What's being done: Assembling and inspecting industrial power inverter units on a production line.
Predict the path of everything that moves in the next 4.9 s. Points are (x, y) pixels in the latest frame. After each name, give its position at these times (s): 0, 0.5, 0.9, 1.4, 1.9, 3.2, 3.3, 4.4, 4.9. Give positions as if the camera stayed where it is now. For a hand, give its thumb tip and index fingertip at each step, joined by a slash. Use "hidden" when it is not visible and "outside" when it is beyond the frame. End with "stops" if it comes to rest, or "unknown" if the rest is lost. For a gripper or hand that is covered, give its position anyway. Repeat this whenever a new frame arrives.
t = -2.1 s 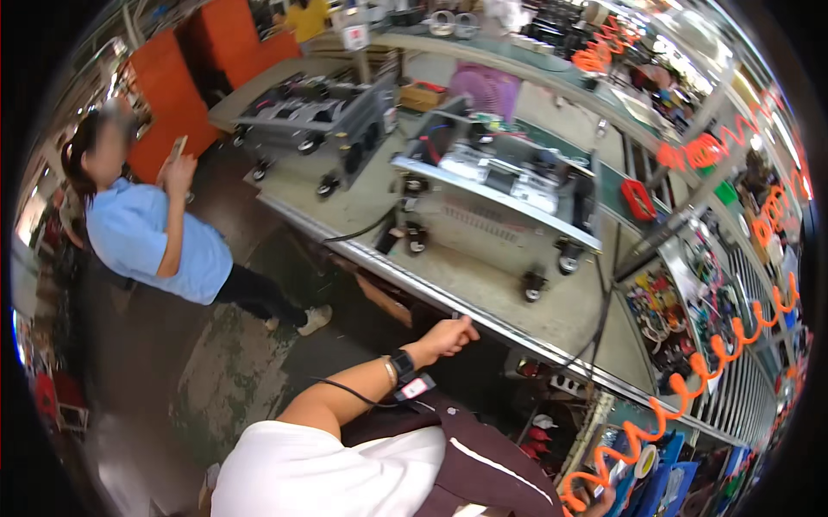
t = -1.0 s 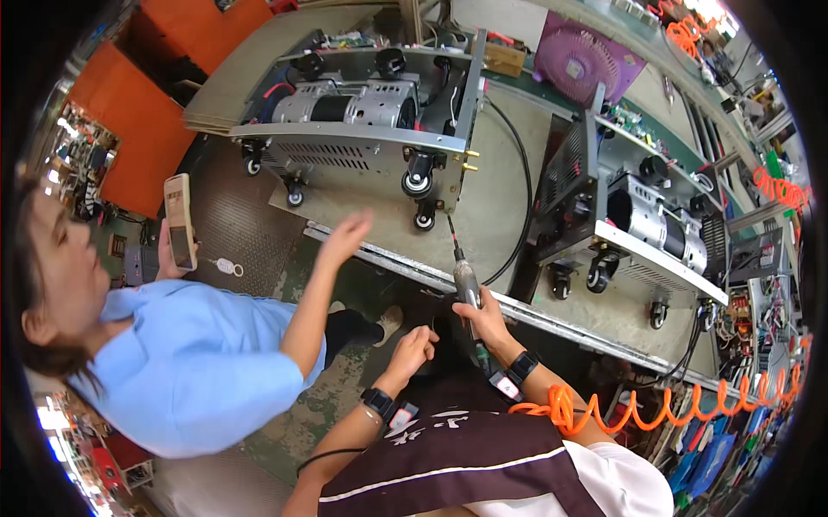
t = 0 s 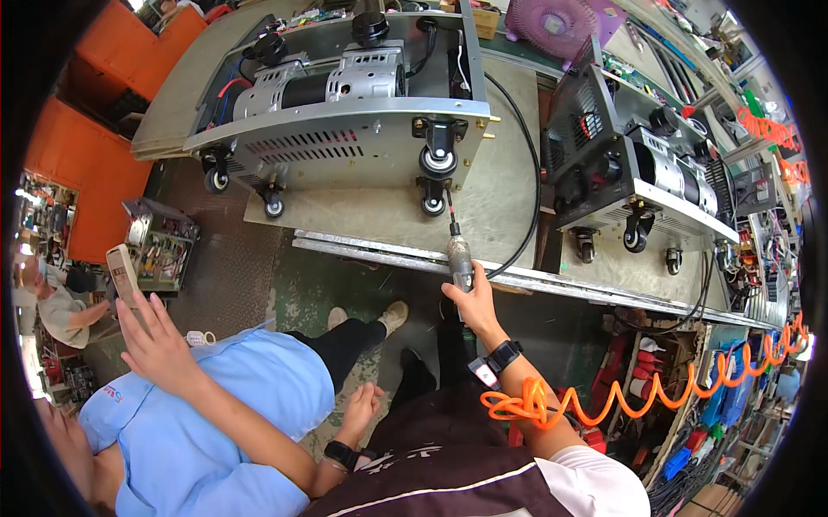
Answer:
gray pneumatic screwdriver: (461, 261) (457, 261) (454, 261) (452, 258) (450, 258) (446, 257) (453, 270) (562, 370) (571, 339)
orange coiled air hose: (662, 394) (661, 394) (653, 393) (657, 384) (652, 380) (643, 375) (638, 377) (720, 420) (755, 349)
left hand: (369, 382)/(381, 394) (362, 383)/(374, 395) (359, 387)/(372, 399) (362, 385)/(374, 398) (359, 385)/(372, 398) (358, 396)/(368, 410) (361, 395)/(370, 407) (481, 356)/(488, 367) (527, 314)/(537, 318)
right hand: (447, 286)/(466, 261) (442, 282)/(465, 256) (438, 277)/(457, 257) (436, 277)/(449, 259) (435, 277)/(447, 259) (433, 279)/(446, 261) (437, 291)/(456, 269) (561, 396)/(554, 378) (584, 370)/(571, 349)

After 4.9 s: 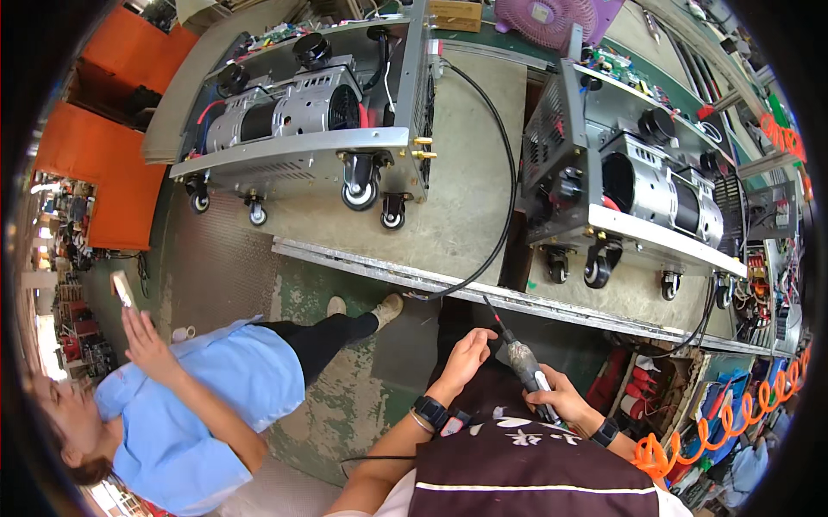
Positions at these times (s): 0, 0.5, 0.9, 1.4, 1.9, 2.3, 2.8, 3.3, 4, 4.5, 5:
gray pneumatic screwdriver: (524, 364) (506, 307) (500, 287) (524, 303) (498, 287) (485, 280) (485, 277) (485, 271) (492, 272) (507, 273) (514, 275)
orange coiled air hose: (731, 417) (734, 371) (713, 393) (713, 405) (713, 347) (703, 324) (692, 320) (682, 312) (682, 305) (689, 311) (680, 325)
short thin white plastic tube: hidden hidden hidden hidden hidden hidden hidden hidden (376, 180) (328, 333) hidden
left hand: (484, 332)/(497, 336) (370, 185)/(373, 163) (392, 102)/(378, 119) (356, 125)/(362, 150) (368, 160)/(365, 168) (374, 164)/(370, 170) (373, 163)/(370, 169) (368, 165)/(367, 171) (377, 168)/(376, 175) (346, 294)/(348, 288) (411, 248)/(418, 242)
right hand: (530, 399)/(525, 374) (508, 341)/(507, 314) (503, 318)/(501, 293) (527, 337)/(526, 302) (512, 321)/(507, 265) (506, 309)/(492, 258) (504, 303)/(491, 254) (507, 297)/(490, 250) (512, 294)/(494, 250) (523, 298)/(510, 250) (524, 303)/(519, 252)

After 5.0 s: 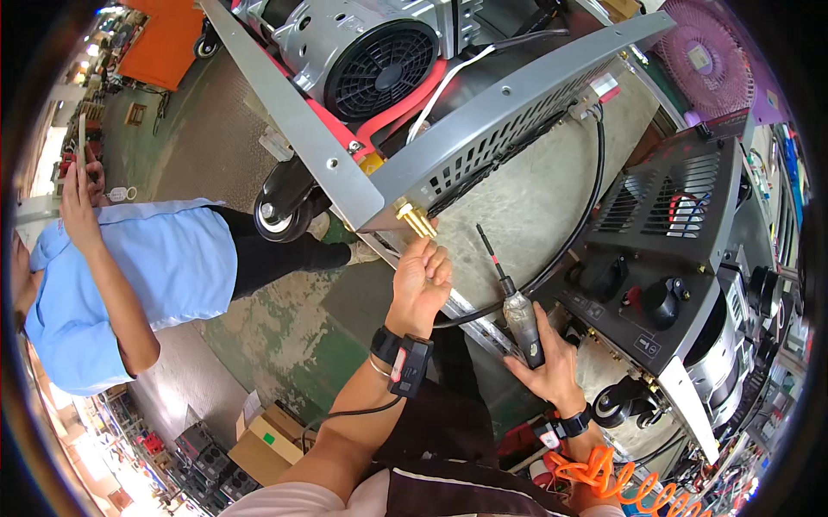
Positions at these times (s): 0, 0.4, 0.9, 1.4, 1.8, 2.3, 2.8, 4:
orange coiled air hose: (640, 491) (636, 483) (640, 480) (658, 484) (655, 486) (650, 491) stops

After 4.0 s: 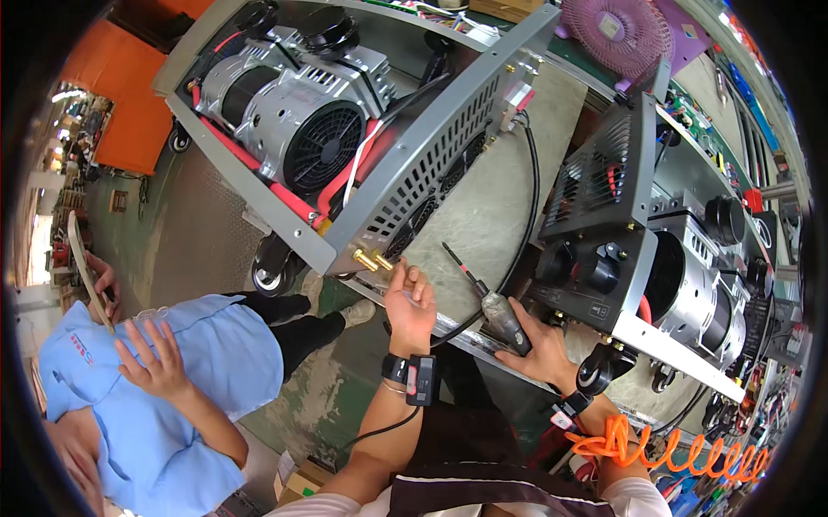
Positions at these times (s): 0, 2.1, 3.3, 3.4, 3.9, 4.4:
gray pneumatic screwdriver: (502, 319) (505, 321) (489, 499) (500, 507) outside outside
orange coiled air hose: (673, 452) (677, 455) outside outside (657, 505) (709, 446)
short thin white plastic tube: hidden hidden (463, 371) (498, 396) (617, 475) (645, 468)
left hand: (395, 263)/(407, 260) (422, 290)/(434, 282) (483, 374)/(480, 384) (512, 406)/(509, 410) (613, 480)/(605, 485) (641, 473)/(635, 479)
right hand: (504, 355)/(517, 298) (504, 358)/(518, 300) (491, 499)/(484, 492) (506, 507)/(498, 501) outside/(547, 515) (558, 516)/(556, 508)

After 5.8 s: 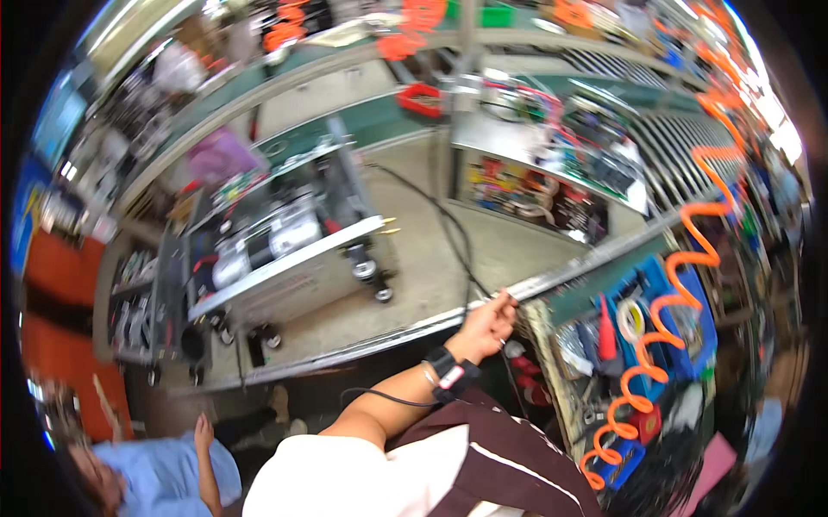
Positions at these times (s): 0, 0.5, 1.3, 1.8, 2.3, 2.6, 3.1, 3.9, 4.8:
gray pneumatic screwdriver: hidden hidden hidden (511, 446) (523, 464) (507, 499) (622, 457) (656, 443) (651, 440)
orange coiled air hose: (679, 278) (681, 230) (685, 240) (578, 245) (563, 218) (538, 194) (624, 217) (689, 322) (724, 290)
short thin white plastic tube: (488, 305) (441, 324) hidden hidden hidden hidden (711, 313) (720, 345) (709, 356)
left hand: (503, 290)/(510, 304) (462, 316)/(469, 323) (467, 310)/(474, 321) (480, 322)/(486, 325) (576, 320)/(576, 326) (667, 302)/(666, 307) (710, 306)/(710, 311) (718, 361)/(716, 361) (703, 357)/(701, 359)
right hand: (511, 416)/(502, 419) (519, 406)/(511, 409) (514, 427)/(504, 426) (523, 464)/(518, 455) (511, 483)/(513, 475) (495, 509)/(503, 501) (608, 472)/(617, 458) (656, 448)/(651, 443) (652, 445)/(648, 441)

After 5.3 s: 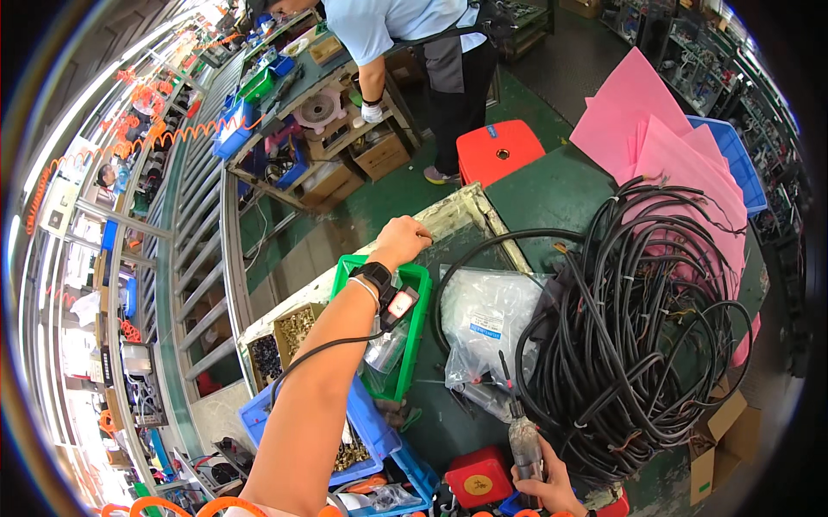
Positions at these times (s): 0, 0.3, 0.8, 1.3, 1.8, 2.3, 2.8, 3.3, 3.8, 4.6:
gray pneumatic screwdriver: (525, 450) (529, 446) (525, 445) (519, 494) outside outside outside outside outside hidden
orange coiled air hose: (226, 507) (227, 498) (143, 511) outside (268, 509) outside outside outside outside outside
left hand: (427, 241)/(428, 236) (417, 232)/(415, 229) (419, 202)/(426, 225) (352, 360)/(401, 385) outside outside outside outside (328, 506)/(342, 499) outside
right hand: (521, 485)/(532, 434) (524, 482)/(535, 434) (520, 480)/(530, 432) (516, 516)/(510, 485) outside outside outside outside outside outside

